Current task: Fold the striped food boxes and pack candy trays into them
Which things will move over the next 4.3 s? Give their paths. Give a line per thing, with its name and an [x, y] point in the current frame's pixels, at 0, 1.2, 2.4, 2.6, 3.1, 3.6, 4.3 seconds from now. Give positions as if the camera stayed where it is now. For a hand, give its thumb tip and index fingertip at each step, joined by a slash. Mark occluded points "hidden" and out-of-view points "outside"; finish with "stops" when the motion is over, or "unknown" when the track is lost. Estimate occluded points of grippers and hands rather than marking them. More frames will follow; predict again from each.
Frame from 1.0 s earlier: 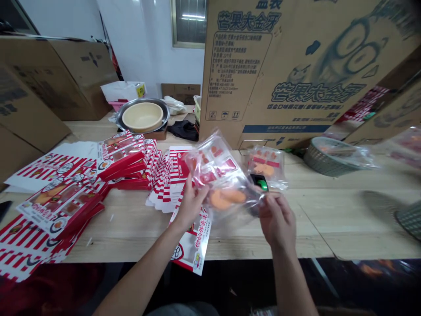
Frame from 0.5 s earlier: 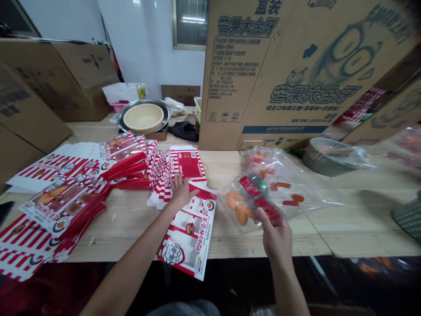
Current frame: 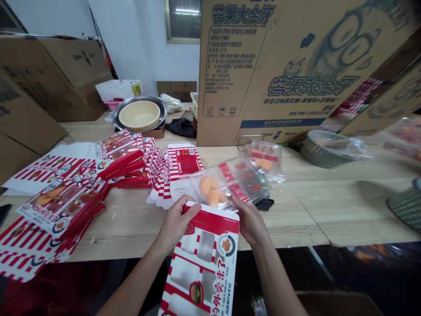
candy tray in clear wrapper: [230, 184] [186, 278] [173, 215] [175, 229] [173, 242] hidden hidden
small red striped window box: [202, 266] [192, 281] [178, 267] [178, 280] [178, 295] [181, 300] [191, 302]
left hand: [199, 205]/[195, 211] [170, 230]/[166, 242] [154, 253]/[126, 222] [150, 241]/[152, 240] [155, 241]/[157, 247] [156, 249]/[159, 255] [171, 253]/[172, 256]
right hand: [232, 195]/[228, 190] [218, 230]/[213, 230] [208, 219]/[218, 200] [203, 231]/[195, 225] [190, 246]/[189, 246] [187, 247]/[189, 247] [208, 272]/[202, 260]

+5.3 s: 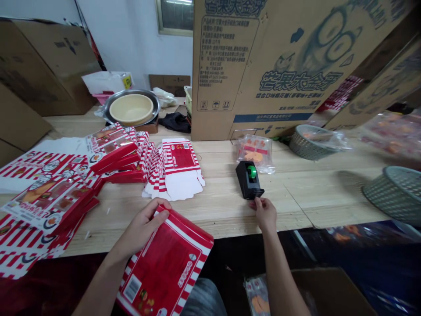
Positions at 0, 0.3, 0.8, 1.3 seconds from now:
small red striped window box: [167, 266] [155, 282] [155, 303] [173, 301]
left hand: [167, 210]/[166, 212] [163, 219]/[163, 221] [179, 225]/[179, 229] [187, 240]/[188, 240]
right hand: [254, 193]/[255, 199] [253, 193]/[253, 200] [191, 281]/[201, 280] [185, 290]/[194, 273]

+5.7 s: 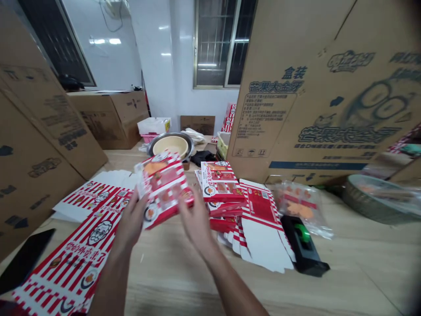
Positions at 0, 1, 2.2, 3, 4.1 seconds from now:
large striped carton with white interior: [82, 255] [100, 258] outside outside outside
stack of filled striped candy boxes: [164, 187] [226, 178] stops
left hand: [149, 195]/[142, 185] [139, 232]/[135, 229] outside outside unknown
right hand: [180, 197]/[183, 188] [229, 192]/[225, 182] [275, 315]/[214, 294] outside outside/[200, 277]

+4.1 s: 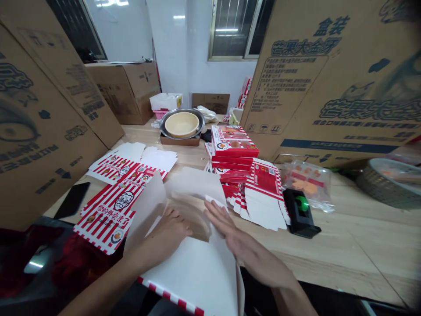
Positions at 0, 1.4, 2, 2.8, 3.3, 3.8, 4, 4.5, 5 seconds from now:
large striped carton with white interior: [187, 246] [189, 253] [173, 312] outside [189, 310] [189, 289] [191, 287] [193, 299] [195, 297]
right hand: [216, 239]/[205, 210] [205, 232]/[204, 199] [188, 275]/[167, 223] [197, 268]/[171, 230] [189, 261]/[185, 226] [189, 261]/[172, 218] [188, 251]/[170, 217] [165, 261]/[152, 231] [189, 259]/[158, 229]

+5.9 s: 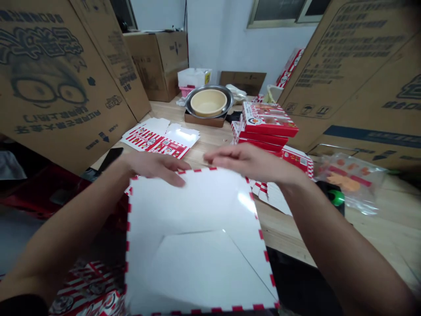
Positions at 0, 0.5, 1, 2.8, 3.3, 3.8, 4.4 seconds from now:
large striped carton with white interior: [197, 241] [189, 191] [186, 167] [196, 188] [196, 188] [196, 188] [206, 185]
stack of filled striped candy boxes: [268, 124] [268, 124] [268, 124] [281, 120] [295, 128] [186, 166] [206, 184]
right hand: [213, 162]/[204, 165] [263, 135]/[256, 132] [219, 187]/[223, 167] [295, 130]/[284, 127] [314, 144]/[304, 143] [216, 184]/[204, 131] [211, 204]/[193, 171]

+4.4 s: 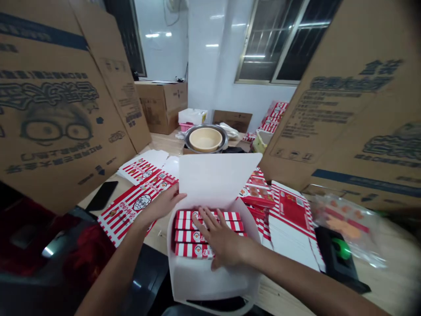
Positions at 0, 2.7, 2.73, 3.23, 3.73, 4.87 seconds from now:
large striped carton with white interior: [210, 241] [189, 230] [187, 231] [188, 224] [189, 213] hidden
stack of filled striped candy boxes: [207, 233] [193, 235] [193, 235] [190, 223] [186, 210] hidden
stack of filled striped candy boxes: [257, 193] hidden hidden [330, 276] [315, 258] [252, 202]
left hand: [185, 192]/[187, 191] [215, 301]/[221, 267] [204, 306]/[213, 273] unknown

